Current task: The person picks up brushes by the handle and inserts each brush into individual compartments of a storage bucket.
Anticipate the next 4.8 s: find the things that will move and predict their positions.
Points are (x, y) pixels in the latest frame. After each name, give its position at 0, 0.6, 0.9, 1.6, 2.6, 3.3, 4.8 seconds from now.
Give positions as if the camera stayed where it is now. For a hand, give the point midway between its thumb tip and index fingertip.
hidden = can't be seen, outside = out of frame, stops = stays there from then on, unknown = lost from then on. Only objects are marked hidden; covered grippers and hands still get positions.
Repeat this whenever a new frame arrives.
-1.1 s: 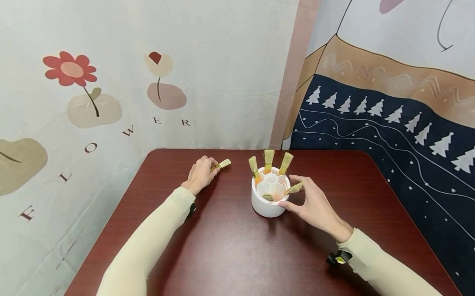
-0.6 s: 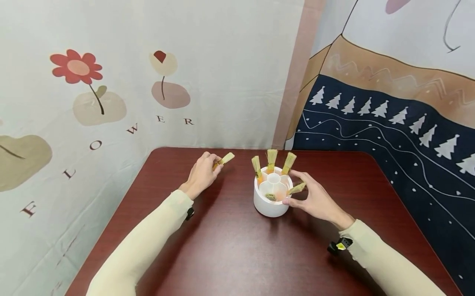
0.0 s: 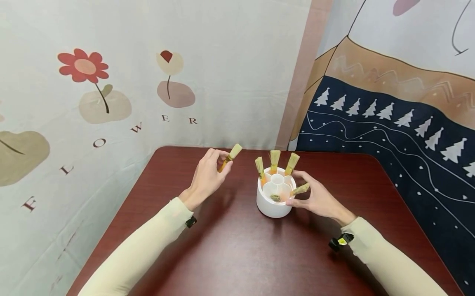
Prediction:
small paintbrush with orange handle and pale bristles: (228, 160) (235, 160) (240, 165) (246, 167) (255, 175) (260, 183) (261, 186)
left hand: (224, 160) (230, 160) (234, 161) (238, 164) (246, 174) (254, 183) (254, 188)

